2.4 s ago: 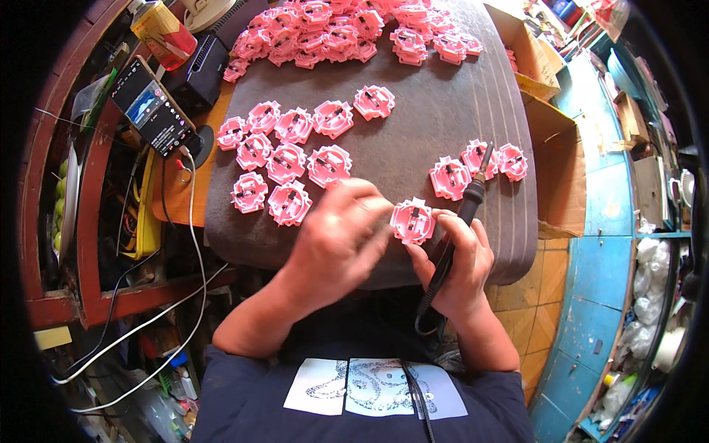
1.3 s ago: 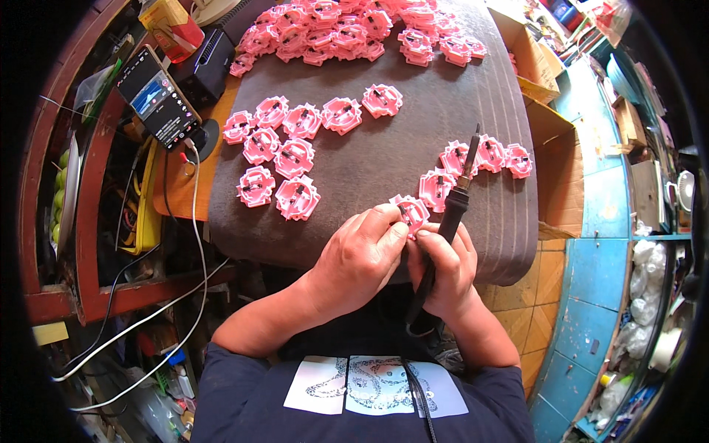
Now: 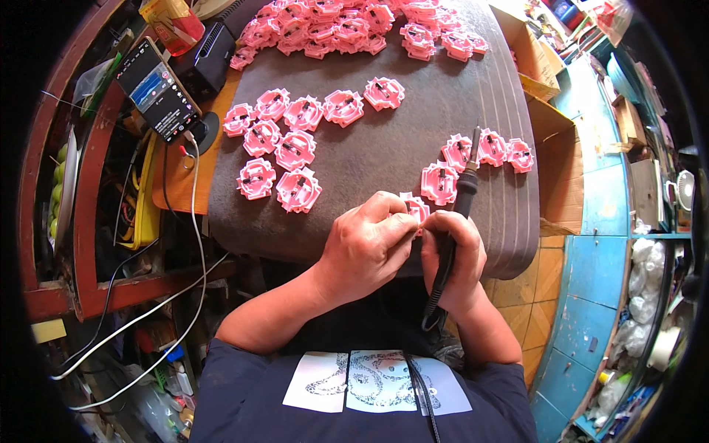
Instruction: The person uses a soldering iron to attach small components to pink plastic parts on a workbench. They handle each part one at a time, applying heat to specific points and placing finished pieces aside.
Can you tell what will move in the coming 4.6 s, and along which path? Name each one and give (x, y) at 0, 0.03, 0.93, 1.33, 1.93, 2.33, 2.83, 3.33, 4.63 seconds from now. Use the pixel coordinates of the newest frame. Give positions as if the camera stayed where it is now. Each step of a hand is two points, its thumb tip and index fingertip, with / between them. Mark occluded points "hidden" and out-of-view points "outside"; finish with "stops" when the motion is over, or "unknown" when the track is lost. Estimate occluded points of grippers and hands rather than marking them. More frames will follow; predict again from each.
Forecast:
black soldering iron: (466, 188) (470, 188) (484, 227) (462, 280) (454, 281) (452, 280) (452, 280) (465, 274) (486, 198)
right hand: (428, 232)/(439, 214) (429, 232)/(441, 214) (442, 296)/(470, 251) (452, 309)/(475, 293) (447, 306)/(467, 291) (445, 304)/(465, 290) (445, 306)/(465, 291) (453, 304)/(478, 285) (425, 240)/(456, 221)

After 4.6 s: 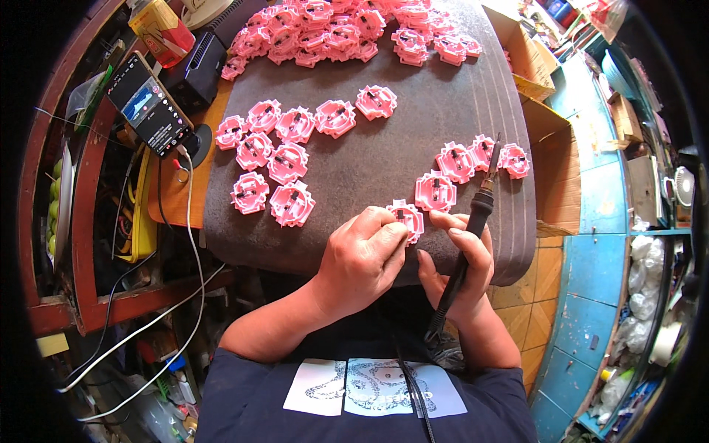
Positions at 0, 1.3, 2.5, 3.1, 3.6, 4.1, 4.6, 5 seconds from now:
black soldering iron: (481, 207) (475, 196) (462, 199) (454, 190) (473, 216) (449, 212) (458, 275) (442, 287)
pink plastic part: (405, 221) (454, 179) stops
pink plastic part: (376, 102) (406, 196) (400, 213) stops
left hand: (403, 244)/(404, 230) (395, 226)/(399, 212) (399, 245)/(409, 226) (396, 242)/(408, 225) (401, 237)/(403, 227) (398, 234)/(401, 225) (394, 234)/(397, 228) (393, 236)/(396, 229)
right hand: (420, 250)/(450, 231) (413, 241)/(438, 220) (415, 239)/(428, 221) (413, 237)/(426, 216) (416, 247)/(431, 238) (407, 248)/(417, 236) (441, 318)/(465, 286) (436, 311)/(449, 295)

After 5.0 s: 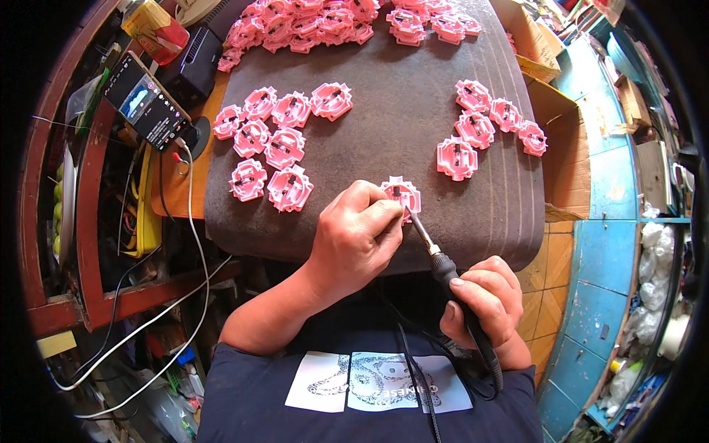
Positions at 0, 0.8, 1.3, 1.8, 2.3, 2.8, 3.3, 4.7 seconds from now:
black soldering iron: (445, 271) (449, 270) (479, 237) (463, 174) (455, 173) (453, 170) (482, 174) (439, 217)
pink plastic part: (400, 198) (400, 198) (400, 199) (400, 199) (399, 199) (397, 197) (419, 164) (419, 164)
pink plastic part: (289, 188) (289, 188) (289, 188) (289, 188) (289, 188) (289, 188) (313, 195) (372, 200)
left hand: (395, 219)/(398, 212) (398, 219)/(400, 211) (397, 219)/(399, 212) (399, 223)/(401, 212) (402, 225)/(403, 211) (394, 227)/(392, 213) (315, 220)/(313, 201) (375, 222)/(376, 211)
right hand: (440, 296)/(453, 280) (444, 297)/(459, 279) (451, 279)/(473, 259) (407, 231)/(426, 194) (404, 228)/(420, 191) (405, 221)/(417, 188) (420, 218)/(436, 190) (386, 246)/(390, 243)

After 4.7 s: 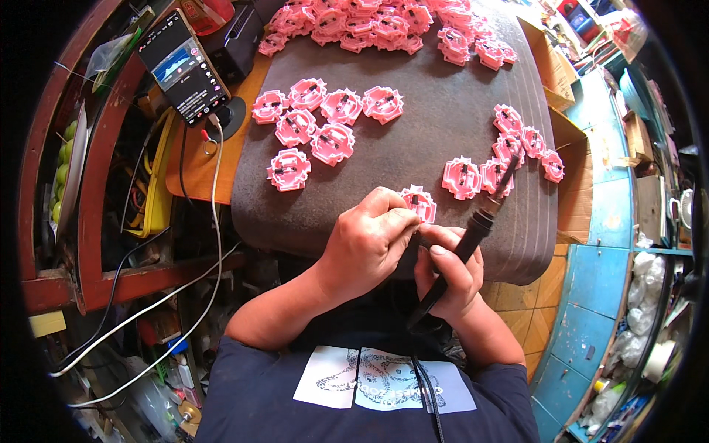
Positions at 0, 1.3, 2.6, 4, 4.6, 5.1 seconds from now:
black soldering iron: (477, 228) (455, 279) (485, 236) (453, 171) (472, 160) (465, 203)
pink plastic part: (417, 206) (415, 205) (415, 207) (414, 206) (434, 185) (437, 114)
pink plastic part: (332, 143) (332, 143) (332, 143) (332, 143) (335, 143) (414, 211)
left hand: (412, 227)/(416, 217) (411, 229)/(414, 219) (411, 229)/(415, 217) (408, 229)/(413, 216) (334, 173)/(331, 155) (400, 237)/(410, 216)
right hand: (420, 251)/(435, 248) (454, 309)/(468, 292) (462, 272)/(478, 257) (420, 229)/(433, 191) (438, 205)/(451, 168) (417, 244)/(433, 230)

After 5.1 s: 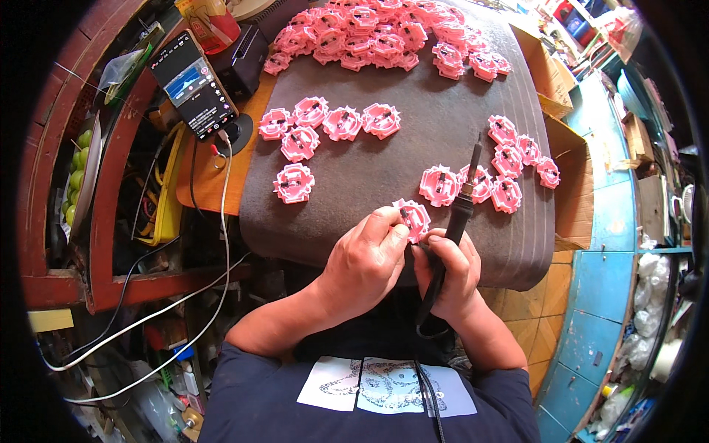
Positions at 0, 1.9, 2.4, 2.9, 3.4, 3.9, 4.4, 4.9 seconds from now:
black soldering iron: (461, 212) (446, 190) (464, 197) (455, 202) (467, 203) (473, 220) (461, 209) (482, 222)
pink plastic part: (411, 219) (436, 181) (449, 157) stops
pink plastic part: (380, 120) (386, 130) (412, 208) (417, 218) (419, 214) stops
left hand: (399, 245)/(408, 225) (385, 150)/(387, 131) (398, 235)/(412, 194) (396, 250)/(418, 217) (413, 243)/(425, 226) (411, 237)/(418, 223) (407, 234)/(416, 222) (409, 231)/(417, 220)
right hand: (416, 252)/(429, 237) (415, 240)/(428, 208) (422, 243)/(439, 221) (419, 244)/(426, 229) (426, 245)/(441, 228) (426, 252)/(443, 241) (418, 250)/(432, 233) (439, 268)/(459, 246)

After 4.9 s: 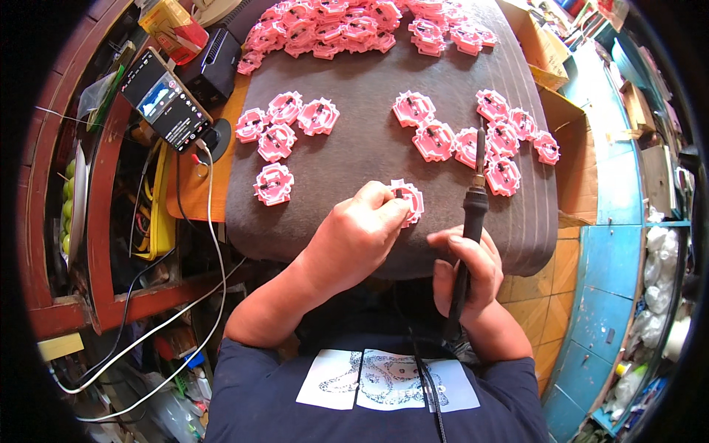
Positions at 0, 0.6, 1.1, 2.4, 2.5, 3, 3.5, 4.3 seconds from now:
black soldering iron: (474, 208) (460, 271) (457, 269) (451, 270) (449, 270) (465, 263) (469, 254) (435, 166)
right hand: (432, 261)/(450, 238) (456, 302)/(467, 285) (453, 302)/(465, 283) (449, 300)/(458, 281) (449, 300)/(459, 282) (458, 300)/(472, 279) (458, 294)/(477, 271) (405, 230)/(405, 191)

